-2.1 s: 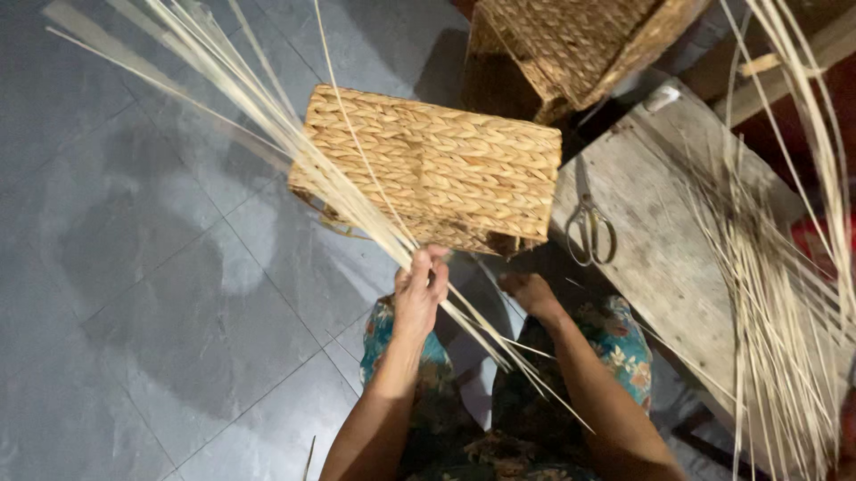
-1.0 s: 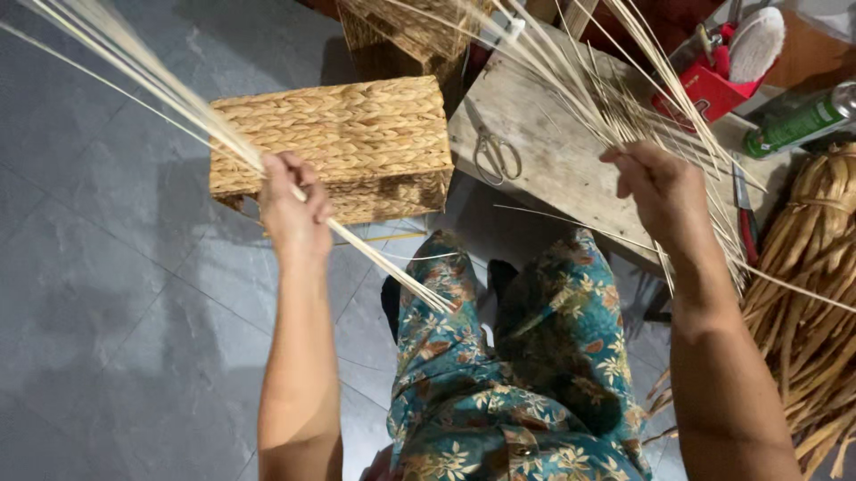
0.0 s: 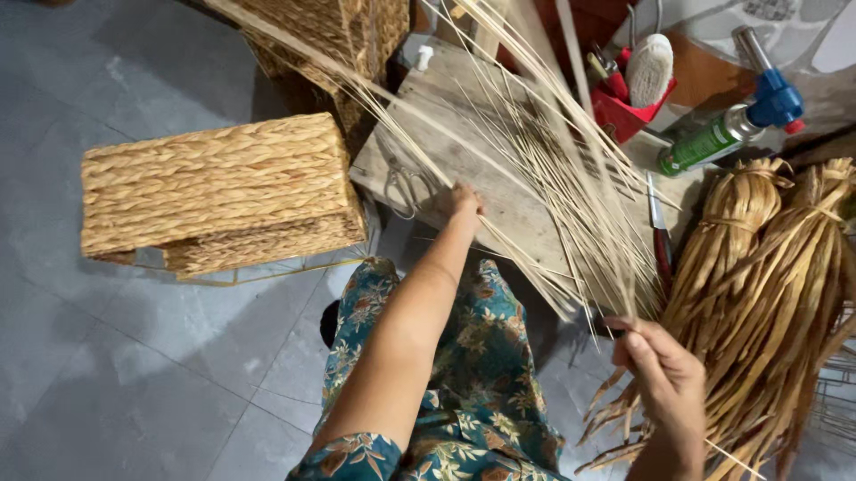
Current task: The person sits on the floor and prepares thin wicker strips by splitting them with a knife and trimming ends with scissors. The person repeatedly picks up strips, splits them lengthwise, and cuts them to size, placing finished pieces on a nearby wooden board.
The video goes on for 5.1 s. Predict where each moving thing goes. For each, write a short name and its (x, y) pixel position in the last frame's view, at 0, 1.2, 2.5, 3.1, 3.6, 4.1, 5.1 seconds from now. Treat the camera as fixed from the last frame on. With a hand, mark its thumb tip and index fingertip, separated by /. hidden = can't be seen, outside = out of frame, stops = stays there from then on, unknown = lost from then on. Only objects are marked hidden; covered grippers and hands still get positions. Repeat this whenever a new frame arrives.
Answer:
bundle of long pale wicker strips: (421, 160) (450, 183) (467, 181) (480, 201) (478, 209) (466, 199) (466, 191)
small bunch of thin wicker strips: (613, 234) (247, 229) (227, 181) (289, 184) stops
bundle of shorter tan wicker strips: (575, 200) (575, 200) (575, 200) (575, 200) (575, 200) (575, 200) (594, 223)
left hand: (457, 170)/(475, 182) (210, 149)/(232, 144) (227, 191)/(209, 164) (456, 227)/(483, 203) (473, 229)/(488, 221) (475, 225)/(480, 223) (475, 226)/(481, 222)
right hand: (631, 339)/(619, 321) (404, 326)/(389, 324) (479, 221)/(498, 195) (509, 291)/(503, 271) (532, 294)/(535, 283) (499, 283)/(495, 273) (555, 257)/(563, 249)

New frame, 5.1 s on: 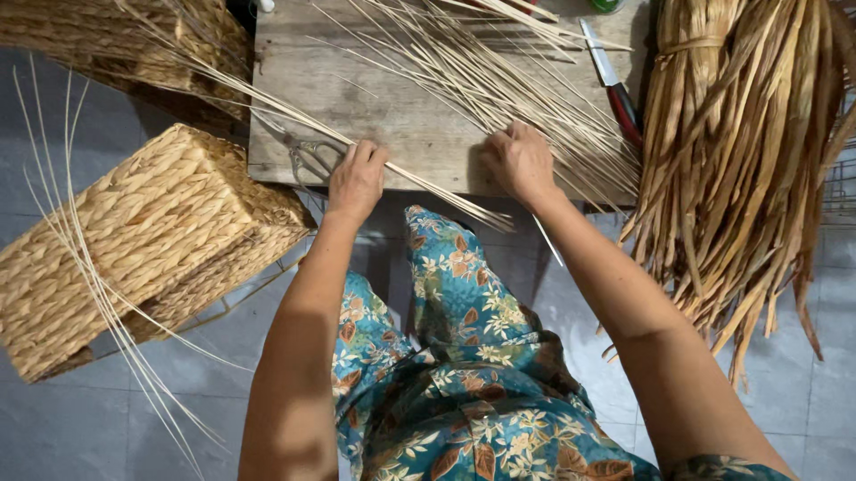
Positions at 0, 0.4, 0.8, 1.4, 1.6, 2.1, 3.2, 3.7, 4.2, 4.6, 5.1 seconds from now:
bundle of shorter tan wicker strips: (508, 96) (511, 94) (529, 76) (521, 78) (512, 81) (484, 75) (505, 28) outside outside outside outside
left hand: (383, 165)/(386, 158) (379, 168)/(389, 154) (375, 178)/(385, 147) (395, 198)/(401, 173) (399, 174)/(408, 147) (397, 174)/(410, 148) (448, 138)/(454, 119) outside outside outside outside
right hand: (486, 155)/(491, 142) (515, 155)/(528, 141) (530, 116)/(545, 109) (517, 113)/(541, 78) (512, 116)/(540, 68) (521, 111)/(525, 96) (553, 100)/(561, 112) outside (458, 23)/(451, 6) (455, 36)/(447, 15) outside/(508, 34)

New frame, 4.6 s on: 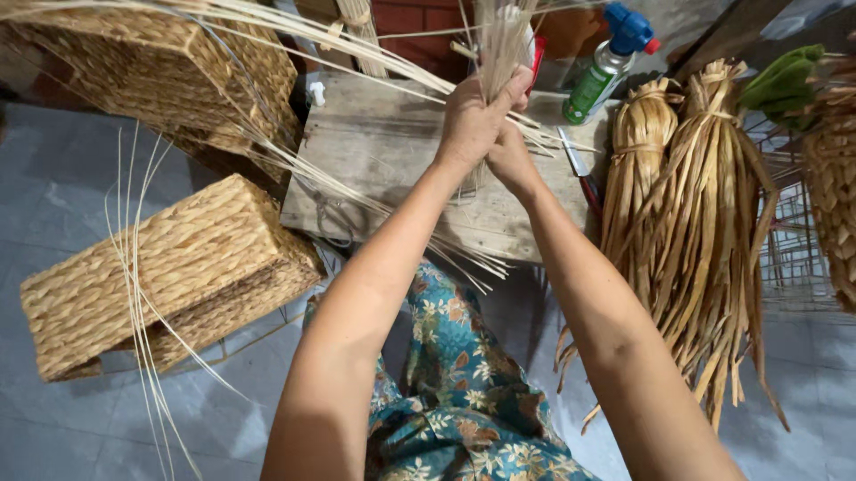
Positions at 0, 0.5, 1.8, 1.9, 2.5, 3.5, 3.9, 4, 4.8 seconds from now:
bundle of long pale wicker strips: (358, 198) (358, 198) (358, 198) (358, 198) (358, 198) (356, 210) (353, 211) (352, 208) (377, 195)
bundle of shorter tan wicker strips: (495, 73) (550, 76) (552, 109) (505, 93) (465, 166) (427, 192) stops
left hand: (527, 79)/(527, 73) (479, 76)/(429, 37) (403, 116)/(396, 93) (376, 158)/(372, 140) (362, 291)/(363, 279) (361, 275)/(373, 255) (359, 275)/(372, 257) stops
right hand: (470, 139)/(465, 125) (516, 117)/(511, 139) (504, 128)/(492, 141) (494, 134)/(483, 135) (500, 188)/(515, 182) (397, 233)/(406, 226) (401, 232)/(406, 224) (399, 228)/(407, 222) (423, 215)/(428, 216)

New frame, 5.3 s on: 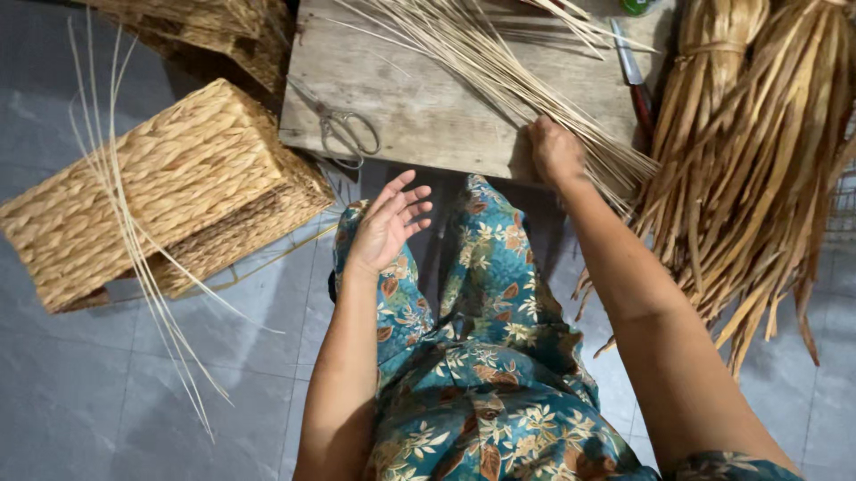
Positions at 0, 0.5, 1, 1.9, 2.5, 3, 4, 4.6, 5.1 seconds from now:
bundle of long pale wicker strips: (488, 87) (475, 93) (449, 120) (259, 152) (145, 244) (235, 204) (279, 253) (318, 265) (341, 282)
metal scissors: (334, 122) (334, 122) (334, 122) (334, 122) (334, 122) (335, 120) (479, 120) (499, 232) (491, 174)
left hand: (398, 195)/(410, 174) (399, 194)/(412, 173) (408, 195)/(422, 178) (332, 192)/(349, 180) (239, 256)/(253, 243) (276, 304)/(292, 286) (295, 348)/(306, 339) (304, 343)/(313, 334) (310, 353)/(317, 344)
right hand: (530, 126)/(539, 134) (531, 132)/(539, 138) (508, 175)/(509, 184) (439, 270)/(437, 281) (546, 113)/(535, 114) (358, 130)/(352, 112) (488, 147)/(489, 133) (527, 244)/(510, 204) (497, 205)/(495, 142)

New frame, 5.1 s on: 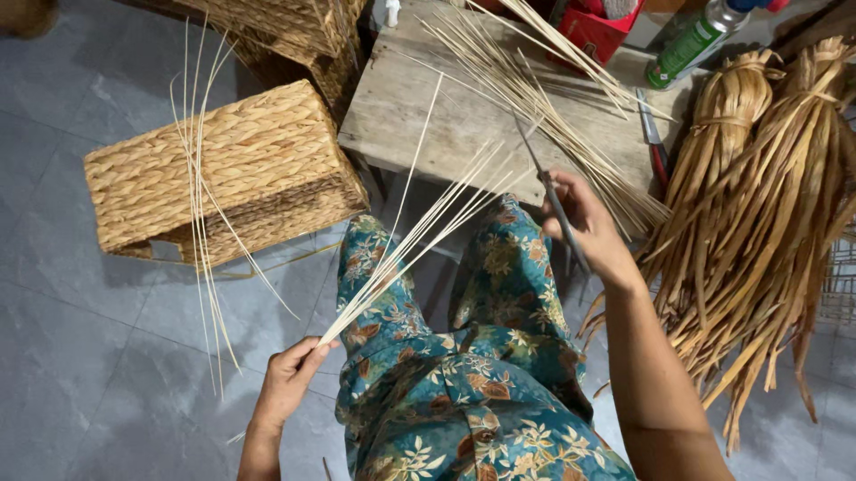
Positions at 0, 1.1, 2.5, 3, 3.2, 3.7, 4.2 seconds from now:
bundle of long pale wicker strips: (381, 278) (380, 286) (333, 223) (356, 228) (334, 235) (370, 233) (480, 289)
metal scissors: (551, 194) (540, 210) (531, 193) (523, 168) (519, 167) (519, 184) (519, 184)
left hand: (326, 349)/(334, 342) (327, 346)/(334, 337) (322, 324)/(334, 329) (345, 323)/(358, 324) (337, 324)/(351, 322) (366, 313)/(381, 317) (428, 344)/(428, 353)
right hand: (544, 229)/(547, 177) (526, 246)/(535, 200) (530, 211)/(536, 189) (532, 185)/(528, 156) (530, 189)/(527, 161) (459, 248)/(456, 229) (486, 249)/(474, 273)

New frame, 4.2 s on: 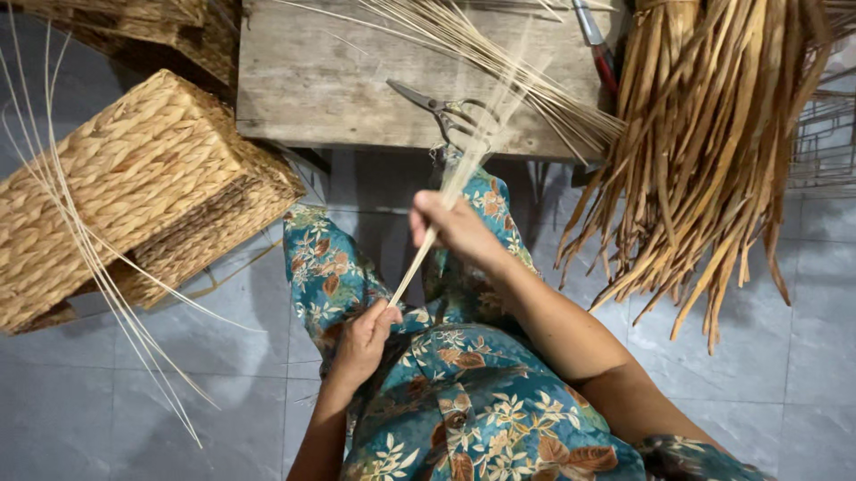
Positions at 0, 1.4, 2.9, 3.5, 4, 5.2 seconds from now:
bundle of long pale wicker strips: (428, 240) (239, 199) (240, 191) (231, 182) (258, 163) (274, 164)
bundle of shorter tan wicker strips: (515, 73) (446, 74) (440, 70) stops
single thin wicker strip: hidden hidden hidden (388, 116) (333, 146) (341, 153)
left hand: (390, 311)/(394, 319) (295, 287)/(314, 290) (300, 275)/(318, 274) (282, 215)/(283, 191) (284, 171)/(306, 163) (299, 174)/(316, 168)
right hand: (421, 198)/(417, 226) (472, 84)/(473, 78) (453, 27)/(456, 21) (397, 115)/(381, 107) (452, 138)/(451, 131) (460, 136)/(463, 112)

